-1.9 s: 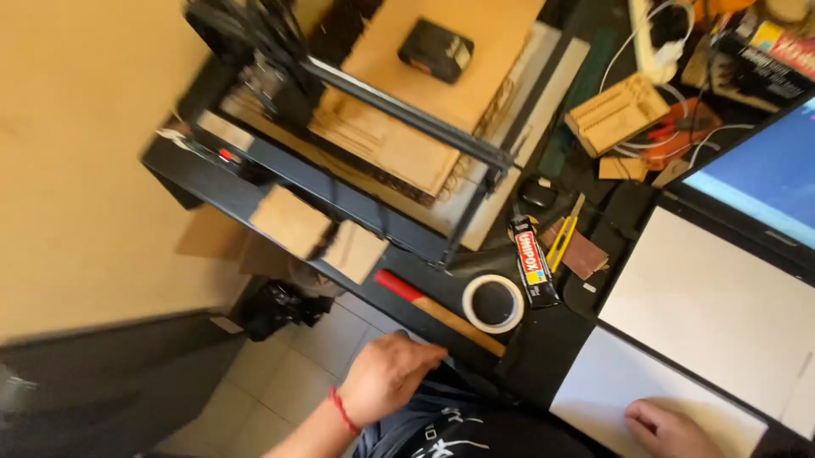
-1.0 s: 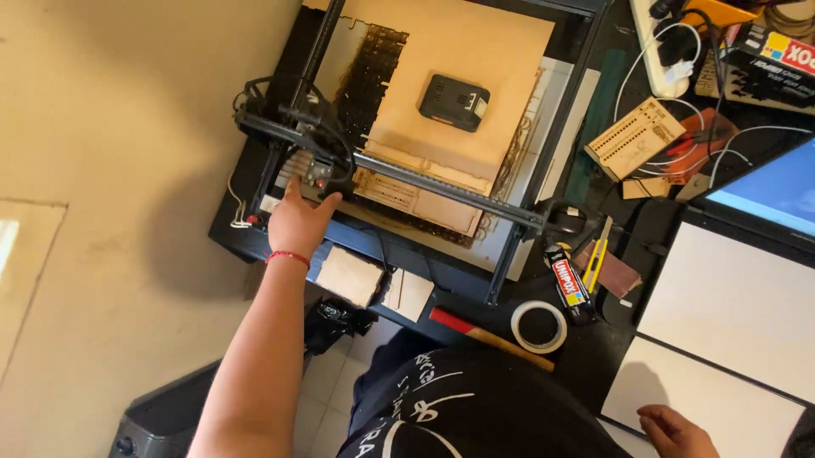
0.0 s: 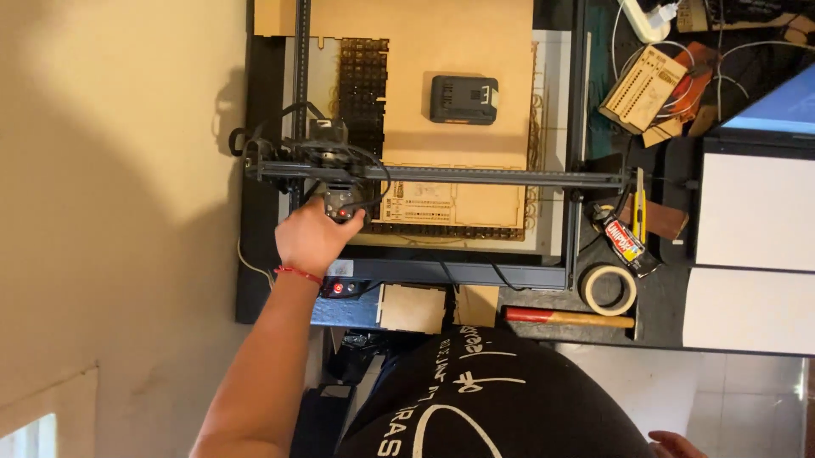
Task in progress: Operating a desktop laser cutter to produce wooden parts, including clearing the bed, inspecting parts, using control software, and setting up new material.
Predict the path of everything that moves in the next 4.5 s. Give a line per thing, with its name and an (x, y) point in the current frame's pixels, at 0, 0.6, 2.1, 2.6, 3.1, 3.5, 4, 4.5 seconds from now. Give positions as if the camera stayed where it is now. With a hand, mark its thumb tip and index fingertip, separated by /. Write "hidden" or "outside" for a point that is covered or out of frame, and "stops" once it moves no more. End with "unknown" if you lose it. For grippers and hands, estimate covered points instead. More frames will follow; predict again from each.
black laser head on gantry: (343, 201) (317, 164) (320, 107) stops
dark-handled pliers: hidden (356, 196) (356, 188) (354, 195) (354, 216) (349, 227) (351, 227) (323, 199)
left hand: (364, 214)/(329, 221) (338, 177)/(307, 186) (366, 177)/(333, 172) (361, 191)/(338, 176) (364, 212)/(338, 192) (360, 212)/(327, 186) (362, 203)/(337, 186) (404, 231)/(427, 194)
right hand: (653, 443)/(651, 433) outside unknown

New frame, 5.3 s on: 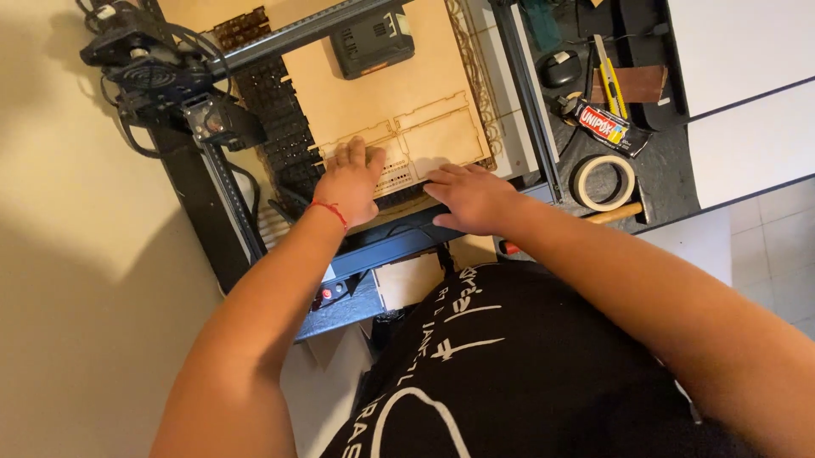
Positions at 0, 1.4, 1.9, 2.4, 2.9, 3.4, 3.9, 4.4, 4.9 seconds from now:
left hand: (371, 208)/(375, 153) (345, 215)/(330, 172) (343, 213)/(340, 178) (341, 212)/(338, 179) (339, 215)/(336, 183) (359, 214)/(363, 168) (359, 192)/(369, 150) (350, 197)/(368, 150) (346, 193)/(369, 149)
right hand: (437, 220)/(428, 189) (464, 172)/(462, 143) (465, 163)/(468, 124) (441, 178)/(411, 150) (446, 165)/(408, 138) (445, 163)/(410, 139) (452, 162)/(410, 137) (453, 164)/(412, 135) (457, 169)/(428, 124)

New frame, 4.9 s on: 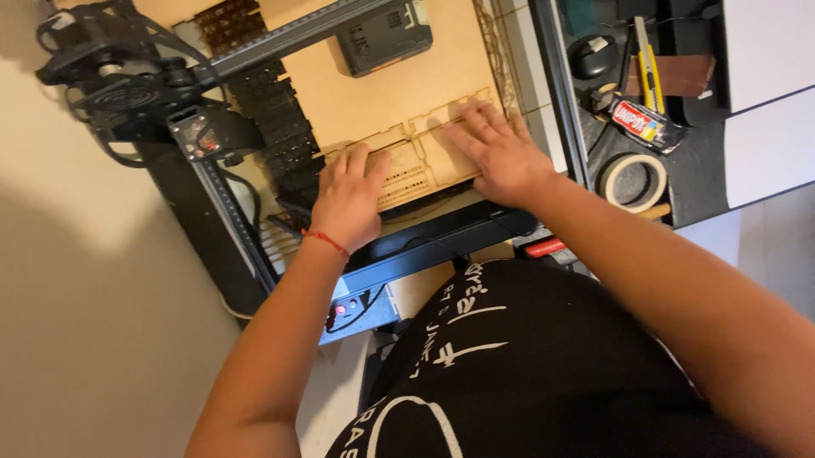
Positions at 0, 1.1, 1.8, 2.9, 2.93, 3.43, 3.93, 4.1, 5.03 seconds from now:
engraved wooden panel with rows of holes: (395, 176) (392, 163) (378, 139) (399, 182) (401, 186) (415, 183) (420, 199) (420, 198) (598, 277)
plain wooden panel: (458, 148) (470, 135) (467, 105) (471, 142) (471, 146) (471, 149) (482, 168) (490, 163) (583, 222)
left hand: (363, 206)/(387, 157) (361, 196)/(378, 149) (367, 149)/(362, 127) (379, 214)/(388, 213) (381, 219)/(390, 220) (428, 221)/(424, 160) (416, 225)/(429, 161) (424, 229)/(425, 165) unknown
right hand: (484, 176)/(452, 126) (529, 134)/(492, 108) (514, 90)/(496, 80) (518, 127)/(514, 110) (515, 135)/(512, 121) (509, 154)/(515, 113) (501, 97)/(479, 65) (565, 77)/(554, 36) (660, 260)/(653, 260)

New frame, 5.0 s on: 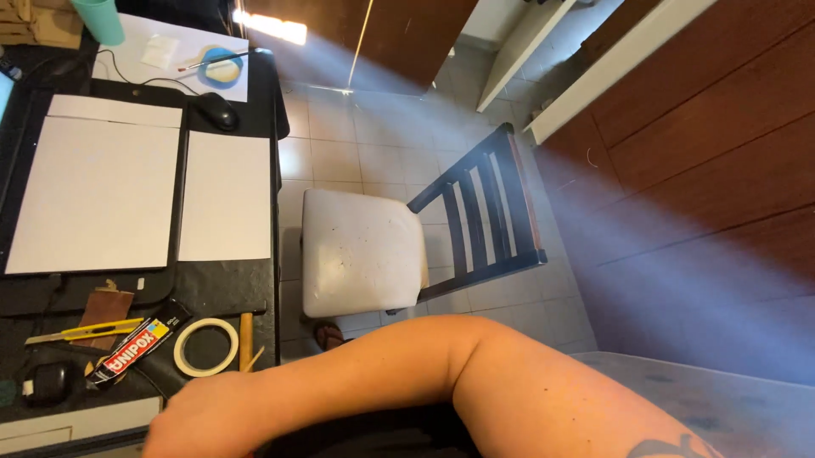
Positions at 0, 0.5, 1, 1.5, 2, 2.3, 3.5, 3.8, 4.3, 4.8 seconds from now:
right hand: outside/(193, 456) outside outside outside outside outside outside outside outside outside

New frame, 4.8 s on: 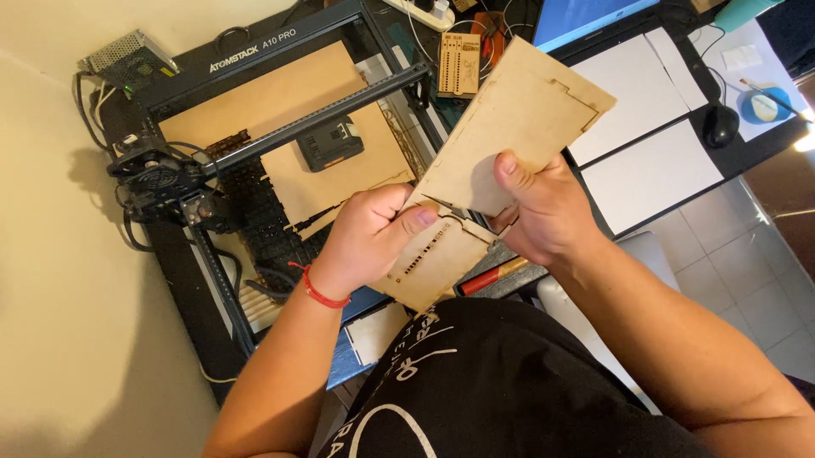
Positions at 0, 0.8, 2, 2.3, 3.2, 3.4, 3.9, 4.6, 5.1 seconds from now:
engraved wooden panel with rows of holes: (434, 258) (412, 277) (358, 241) (388, 244) (452, 233) (452, 231) (448, 243) (473, 223) (475, 235)
plain wooden panel: (514, 130) (531, 141) (526, 214) (520, 223) (528, 224) stops
left hand: (434, 207)/(409, 233) (460, 230)/(416, 249) (322, 211)/(321, 202) (339, 211)/(349, 207) (383, 233)/(396, 238) (384, 233)/(399, 236) (375, 234)/(381, 212) (421, 225)/(428, 223) (420, 238)/(431, 251)
right hand: (502, 148)/(496, 131) (518, 157)/(510, 130) (540, 233)/(535, 227) (522, 255)/(528, 224) (474, 244)/(464, 224) (469, 247)/(454, 219) (486, 258)/(475, 234) (465, 244)/(472, 243) (470, 239)/(458, 226)

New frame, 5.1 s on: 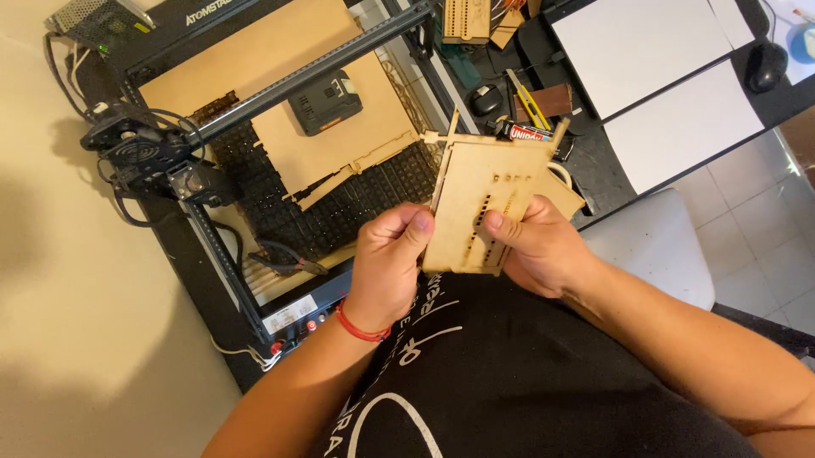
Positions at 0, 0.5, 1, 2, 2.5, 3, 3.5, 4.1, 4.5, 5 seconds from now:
engraved wooden panel with rows of holes: (486, 206) (462, 216) (423, 206) (367, 231) (330, 225) (427, 216) (448, 248) (429, 238) (438, 243) (476, 226)
left hand: (425, 210)/(437, 224) (396, 218)/(378, 176) (389, 207)/(393, 203) (342, 220)/(348, 218) (295, 226)/(304, 224) (391, 228)/(405, 239) (410, 265)/(419, 284) (365, 222)/(387, 234) (379, 224)/(407, 237) (421, 251)/(440, 259)
right hand: (481, 211)/(468, 197) (466, 231)/(453, 215) (454, 237)/(453, 224) (475, 131)/(435, 150) (454, 136)/(411, 148) (438, 236)/(422, 221) (458, 265)/(443, 252) (483, 220)/(493, 188) (470, 234)/(492, 207) (479, 221)/(479, 205)

